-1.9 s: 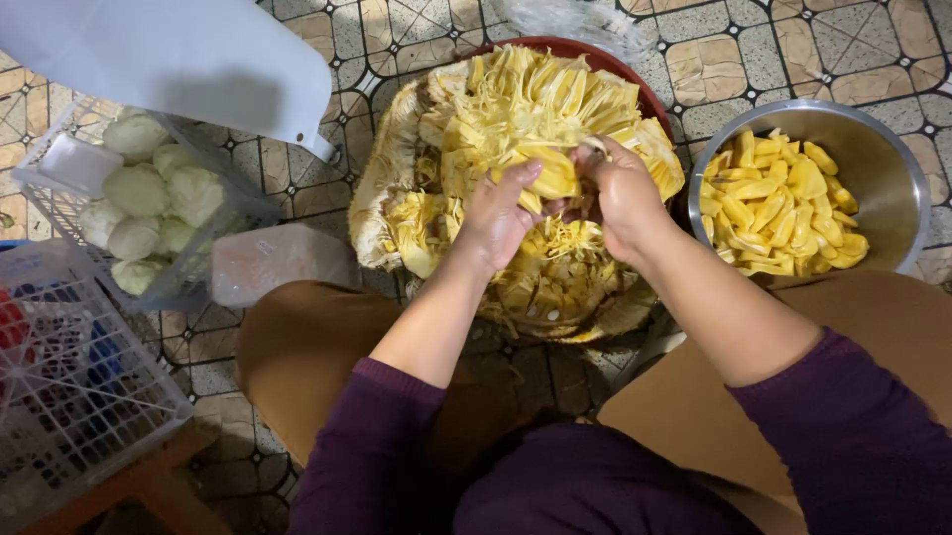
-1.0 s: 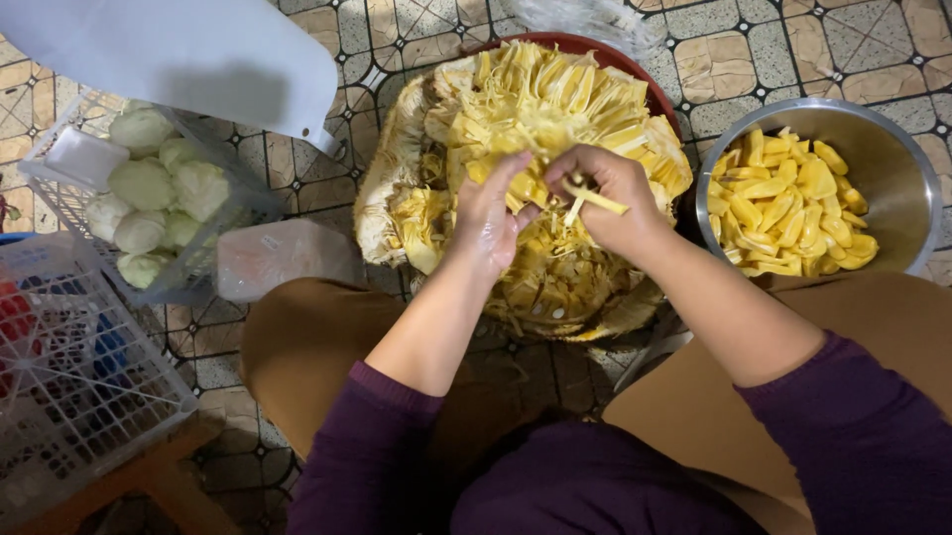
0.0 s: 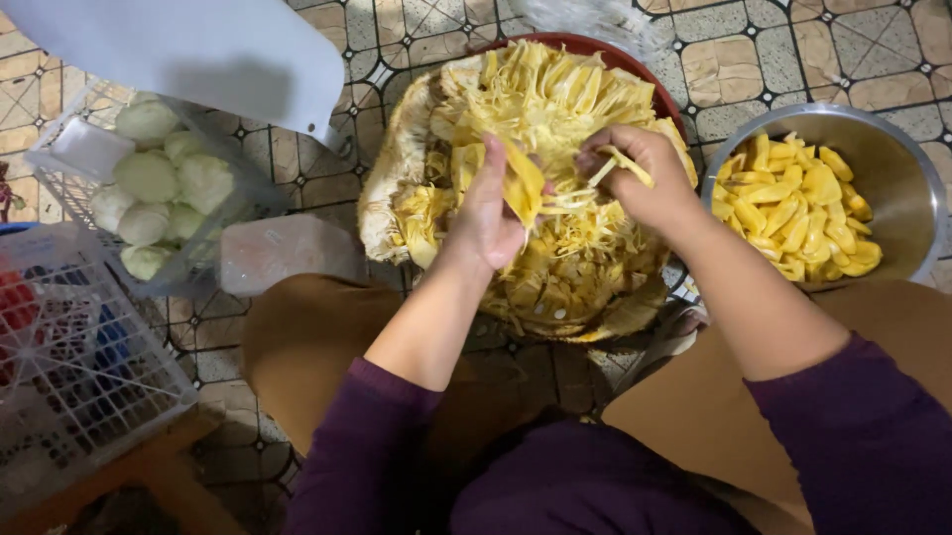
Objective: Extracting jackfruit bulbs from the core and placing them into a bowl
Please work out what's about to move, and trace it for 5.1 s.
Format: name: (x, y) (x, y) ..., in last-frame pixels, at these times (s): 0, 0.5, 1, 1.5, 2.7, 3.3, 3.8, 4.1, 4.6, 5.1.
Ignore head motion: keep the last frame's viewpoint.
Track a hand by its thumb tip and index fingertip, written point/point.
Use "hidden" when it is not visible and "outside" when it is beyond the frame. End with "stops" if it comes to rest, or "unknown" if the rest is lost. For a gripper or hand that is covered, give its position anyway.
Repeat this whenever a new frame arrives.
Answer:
yellow jackfruit bulbs: (516, 178) (524, 176) (520, 170) (511, 173) (476, 137) (762, 180) hidden hidden hidden hidden
pale jackfruit fiber strips: (626, 163) (589, 181) (588, 195) (617, 151) (583, 187) hidden hidden hidden hidden hidden
fibrous jackfruit piece: hidden hidden hidden hidden hidden hidden (597, 208) (580, 193) (586, 185) (570, 173)
yellow jackfruit bulb: hidden hidden hidden hidden hidden hidden hidden (540, 196) (545, 172) (534, 156)
left hand: (486, 139)/(523, 158) (481, 148)/(517, 147) (547, 149)/(531, 153) (504, 163)/(499, 145) (454, 100)/(464, 108) (816, 116)/(740, 150) (570, 199)/(595, 215) (564, 217)/(556, 178) (556, 198)/(555, 160) (555, 162)/(561, 163)
right hand: (585, 163)/(582, 154) (540, 192)/(550, 188) (568, 184)/(556, 186) (583, 171)/(577, 166) (560, 192)/(555, 201) (586, 242)/(582, 234) (625, 166)/(626, 171) (626, 146)/(619, 138) (605, 175)/(588, 152) (572, 209)/(570, 195)

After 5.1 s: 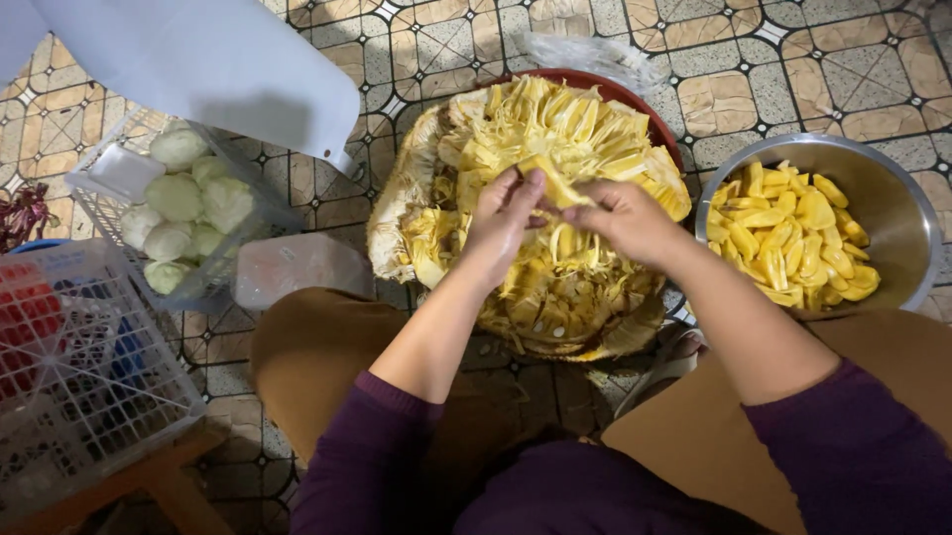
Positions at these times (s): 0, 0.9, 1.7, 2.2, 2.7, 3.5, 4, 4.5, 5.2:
fibrous jackfruit piece: (562, 187) (615, 184) (600, 180) (587, 190) (587, 219) (586, 197) (580, 189) (595, 178) hidden
yellow jackfruit bulb: (528, 171) (511, 212) (544, 208) (549, 211) (545, 216) (538, 210) (551, 218) (540, 214) (526, 211)
left hand: (546, 176)/(553, 178) (517, 170)/(543, 163) (582, 220)/(555, 196) (573, 234)/(565, 215) (546, 232)/(545, 194) (560, 225)/(555, 200) (591, 228)/(566, 215) (570, 233)/(562, 225) (524, 187)/(551, 200)
right hand: (564, 220)/(564, 209) (637, 160)/(612, 159) (593, 182)/(596, 178) (580, 198)/(584, 192) (599, 220)/(583, 199) (587, 198)/(576, 195) (580, 211)/(582, 188) (613, 191)/(593, 164) (579, 223)/(551, 177)

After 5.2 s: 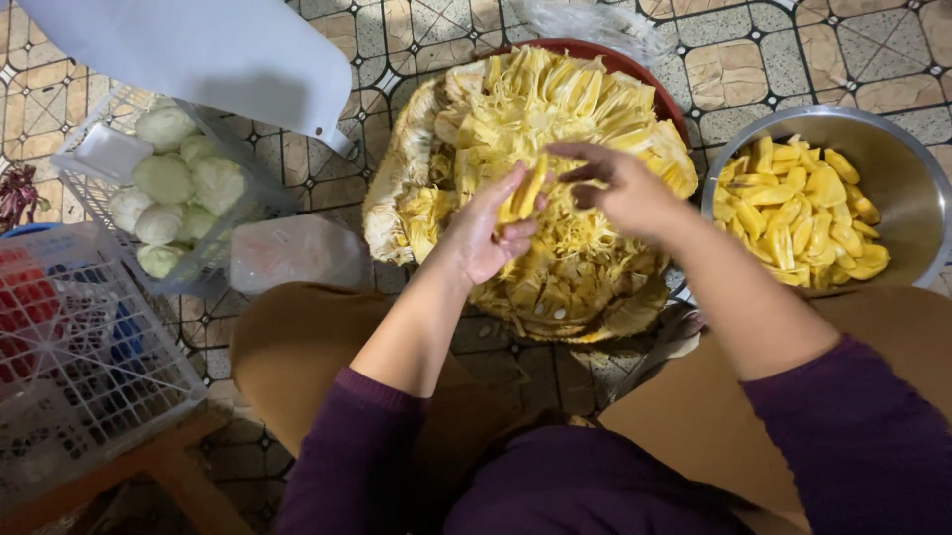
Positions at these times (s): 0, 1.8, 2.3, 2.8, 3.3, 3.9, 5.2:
large opened jackfruit: (549, 175) hidden hidden (539, 212) (540, 190) (539, 183) (531, 174)
right hand: (580, 202)/(551, 154) (534, 377)/(549, 393) (523, 387)/(517, 384) (568, 368)/(587, 383) (535, 206)/(538, 202) (483, 188)/(484, 172) (501, 198)/(496, 179)

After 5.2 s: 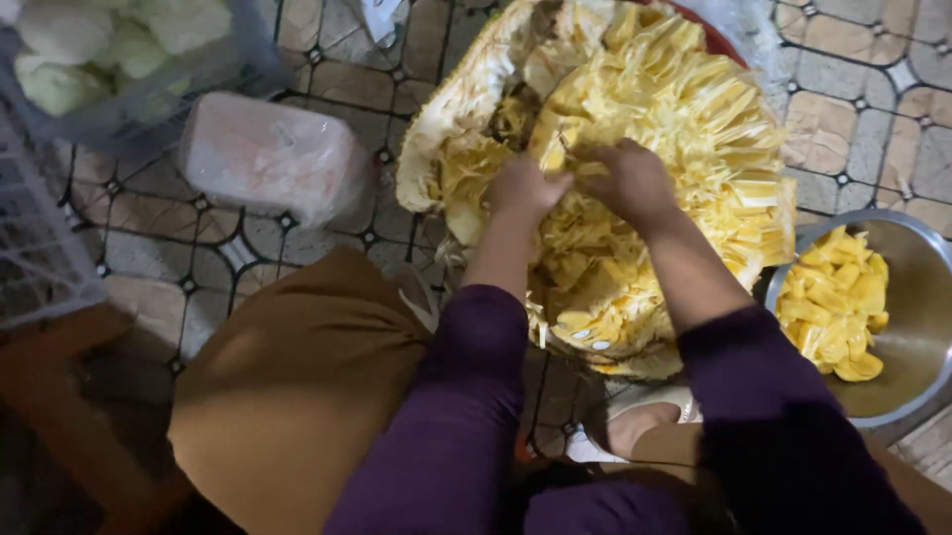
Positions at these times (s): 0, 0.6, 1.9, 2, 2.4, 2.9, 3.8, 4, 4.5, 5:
large opened jackfruit: (647, 178) (647, 173) (645, 170) (646, 170) (646, 172) (647, 168) (615, 176) stops
jackfruit chunk with bulbs and fibers: hidden hidden hidden hidden hidden hidden (786, 204) (875, 218) (754, 306) (740, 329)
left hand: (577, 179)/(531, 175) (563, 178)/(527, 175) (560, 163)/(521, 152) (563, 161)/(521, 149) (560, 168)/(520, 151) (555, 165)/(521, 161) (750, 115)/(751, 153) (947, 204)/(904, 203) (812, 241)/(773, 239) (799, 305)/(766, 247)
right hand: (584, 184)/(585, 157) (569, 185)/(592, 163) (570, 189)/(582, 173) (580, 186)/(589, 178) (584, 204)/(587, 185) (592, 211)/(589, 200) (814, 209)/(846, 171) (878, 219)/(929, 154) (769, 268)/(752, 240) (776, 292)/(740, 259)

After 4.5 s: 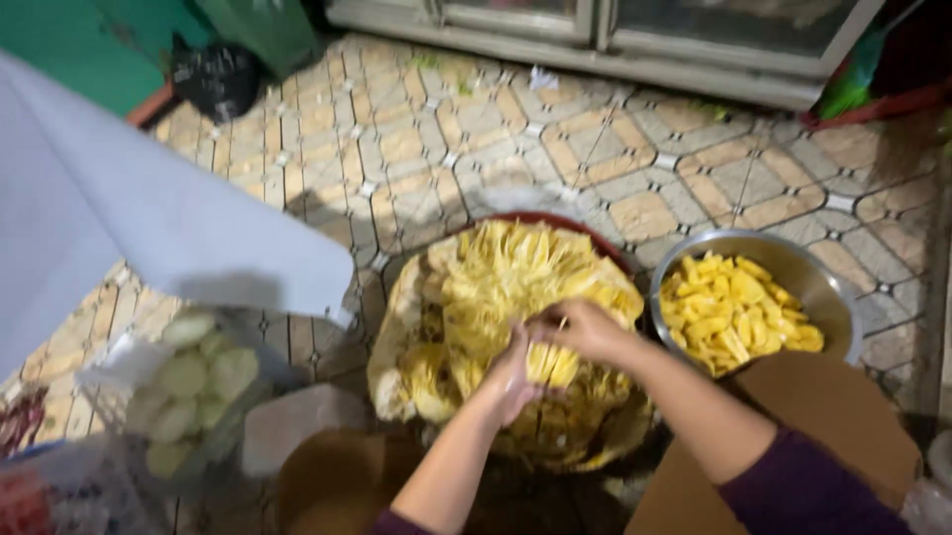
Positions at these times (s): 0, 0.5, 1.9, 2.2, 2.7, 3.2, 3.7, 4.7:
jackfruit chunk with bulbs and fibers: (552, 361) (535, 378) (539, 348) (540, 352) (553, 358) (548, 358) (529, 337) (523, 333)
yellow jackfruit bulb: hidden hidden (519, 332) (510, 338) (504, 333) (476, 335) hidden hidden
left hand: (517, 317)/(543, 321) (527, 349)/(526, 329) (507, 322)/(517, 316) (503, 316)/(523, 321) (492, 317)/(514, 313) (454, 314)/(480, 312) (527, 321)/(499, 328) (529, 340)/(511, 316)
right hand: (537, 338)/(533, 328) (529, 348)/(514, 343) (530, 317)/(530, 324) (536, 318)/(533, 325) (540, 316)/(535, 327) (542, 316)/(536, 317) (547, 296)/(554, 301) (542, 310)/(553, 310)

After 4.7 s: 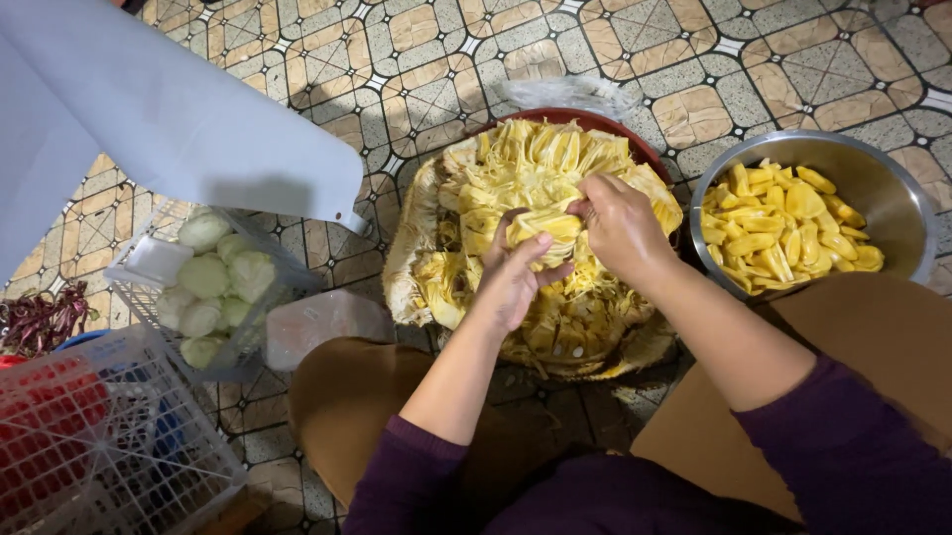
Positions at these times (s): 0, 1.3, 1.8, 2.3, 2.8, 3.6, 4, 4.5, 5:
jackfruit chunk with bulbs and fibers: (544, 233) (537, 230) (533, 235) (534, 240) (530, 238) (556, 270) (548, 268) (509, 251) (543, 226)
yellow jackfruit bulb: hidden hidden hidden (554, 208) (585, 208) (594, 194) (594, 195) (668, 161) hidden
left hand: (552, 241)/(532, 214) (519, 215)/(530, 218) (545, 223)/(533, 230) (543, 237)/(532, 225) (520, 224)/(525, 224) (569, 286)/(575, 232) (558, 278)/(565, 226) (504, 247)/(552, 206) (543, 230)/(534, 207)
right hand: (567, 208)/(580, 208) (608, 161)/(600, 172) (553, 220)/(554, 197) (568, 218)/(551, 207) (582, 235)/(562, 215) (583, 212)/(578, 185) (588, 212)/(576, 185) (670, 190)/(667, 156) (551, 244)/(556, 219)

